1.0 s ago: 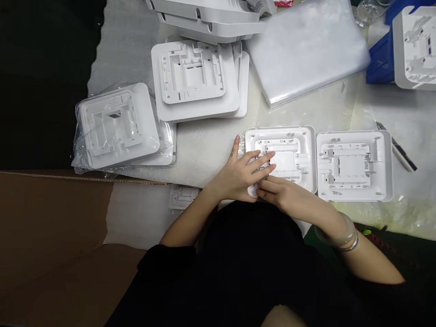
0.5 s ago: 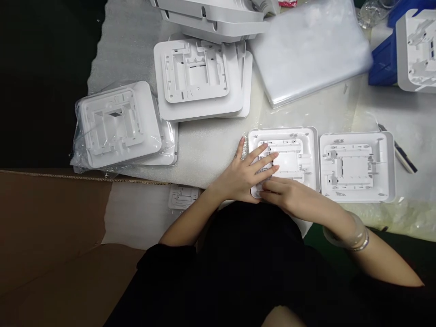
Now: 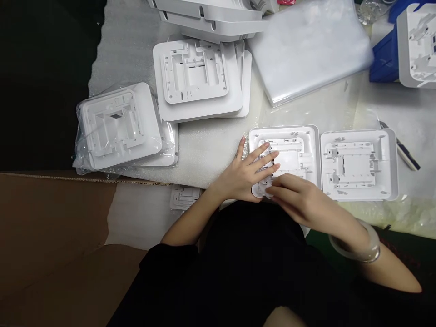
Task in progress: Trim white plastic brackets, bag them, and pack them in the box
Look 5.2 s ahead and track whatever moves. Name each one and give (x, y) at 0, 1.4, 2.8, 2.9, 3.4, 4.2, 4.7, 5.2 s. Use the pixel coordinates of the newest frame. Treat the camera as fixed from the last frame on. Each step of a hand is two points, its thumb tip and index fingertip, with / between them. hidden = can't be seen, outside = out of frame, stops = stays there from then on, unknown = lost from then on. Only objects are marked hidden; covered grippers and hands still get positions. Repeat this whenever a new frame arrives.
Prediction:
small white wiping pad: (264, 190) (330, 168) (258, 140) (255, 137) (259, 139) (255, 134) (255, 132) (302, 121)
left hand: (268, 197)/(279, 168) (258, 195)/(255, 146) (289, 188)/(298, 177) (287, 188)/(294, 181) (288, 188)/(296, 180) (289, 190)/(294, 180) (287, 189)/(295, 180) (289, 194)/(299, 174)
right hand: (276, 198)/(266, 197) (325, 177)/(327, 163) (260, 143)/(258, 150) (259, 139)/(257, 147) (261, 145)/(259, 151) (258, 137)/(256, 141) (261, 137)/(256, 142) (302, 129)/(292, 129)

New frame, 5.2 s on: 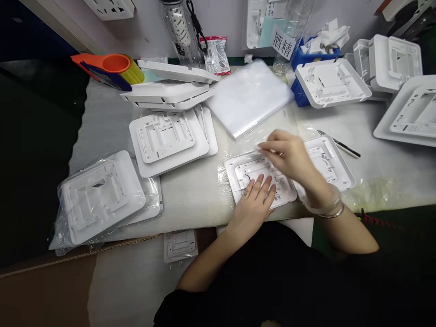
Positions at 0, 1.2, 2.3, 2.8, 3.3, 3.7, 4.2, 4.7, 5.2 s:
small white wiping pad: (258, 148) (248, 156) (271, 150) (281, 147) (273, 151) (280, 173) (286, 184) (287, 184) (287, 194)
right hand: (259, 154)/(254, 155) (255, 157)/(253, 163) (276, 153)/(272, 154) (279, 152)/(286, 155) (276, 154)/(277, 159) (284, 173)/(288, 179) (292, 187)/(286, 190) (296, 190)/(288, 189) (295, 196)/(288, 197)

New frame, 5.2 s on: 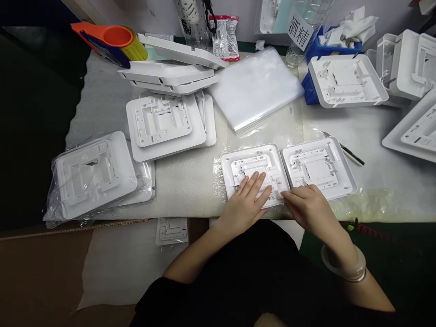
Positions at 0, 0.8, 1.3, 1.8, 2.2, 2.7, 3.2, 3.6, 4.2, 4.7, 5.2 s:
white plastic bracket: (255, 176) (255, 178) (254, 178) (253, 179) (252, 179) (255, 180) (258, 180) (236, 151) (319, 157) (333, 166) (343, 168)
small white wiping pad: (281, 194) (253, 187) (267, 172) (264, 162) (243, 168) (257, 188) (336, 173) hidden hidden hidden hidden
clear plastic bag: hidden hidden hidden hidden hidden hidden hidden hidden (268, 85) (262, 90) (261, 104)
left hand: (268, 208)/(270, 187) (258, 209)/(242, 176) (259, 209)/(244, 177) (260, 211)/(245, 179) (260, 211)/(240, 180) (259, 213)/(229, 177) (255, 216)/(261, 195) (205, 183)/(218, 170) (258, 101)/(254, 92) (262, 106)/(256, 105) (259, 111)/(246, 99)
right hand: (289, 198)/(281, 197) (263, 190)/(253, 190) (273, 175)/(267, 175) (270, 164)/(265, 164) (250, 169)/(245, 172) (269, 189)/(257, 188) (338, 179)/(343, 175) (352, 184)/(346, 185) (343, 180)/(325, 179) (352, 189)/(337, 180) (363, 193)/(350, 179)

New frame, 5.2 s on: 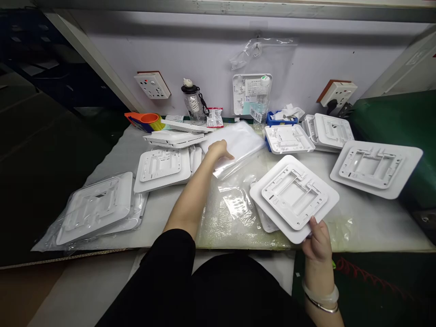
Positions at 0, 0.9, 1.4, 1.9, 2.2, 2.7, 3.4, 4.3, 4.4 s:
white plastic bracket: (294, 196) (295, 200) (304, 218) (277, 240) (267, 242) (267, 246) (235, 243) hidden hidden
clear plastic bag: (237, 153) (235, 176) (231, 193) (227, 196) (227, 201) (225, 208) (222, 209) hidden hidden
left hand: (235, 157)/(227, 149) (241, 209)/(222, 212) (238, 229)/(238, 235) (237, 219)/(237, 223) (228, 205)/(232, 205) (218, 199)/(222, 203) (210, 203)/(234, 190) unknown
right hand: (309, 216)/(303, 206) (310, 223)/(308, 211) (308, 255)/(309, 242) (271, 275)/(274, 284) (260, 281)/(269, 301) (258, 289)/(261, 295) (238, 286)/(242, 295) unknown

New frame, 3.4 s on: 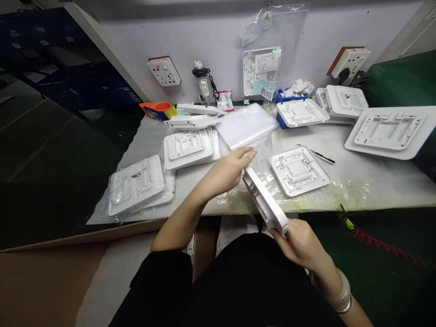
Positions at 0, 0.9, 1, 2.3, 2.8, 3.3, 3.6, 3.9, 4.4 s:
white plastic bracket: (264, 200) hidden hidden (235, 165) (174, 140) (213, 191) (214, 186) stops
clear plastic bag: (251, 171) hidden hidden (299, 170) (247, 122) (257, 181) (250, 180) (249, 177) (210, 188)

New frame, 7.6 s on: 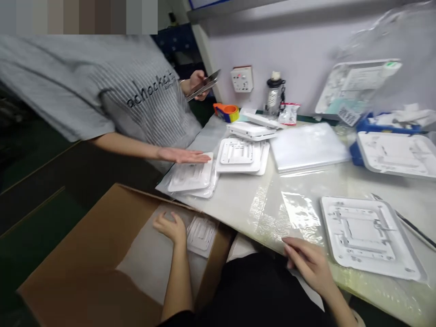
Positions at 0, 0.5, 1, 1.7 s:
white plastic bracket: (369, 236) (359, 230) (384, 242) (387, 237)
left hand: (175, 209)/(168, 206) (319, 231)/(321, 211) (319, 211)/(317, 217) (325, 203)/(322, 202)
right hand: (290, 247)/(281, 243) (373, 273)/(371, 254) (403, 285)/(401, 276) (401, 281)/(400, 283)

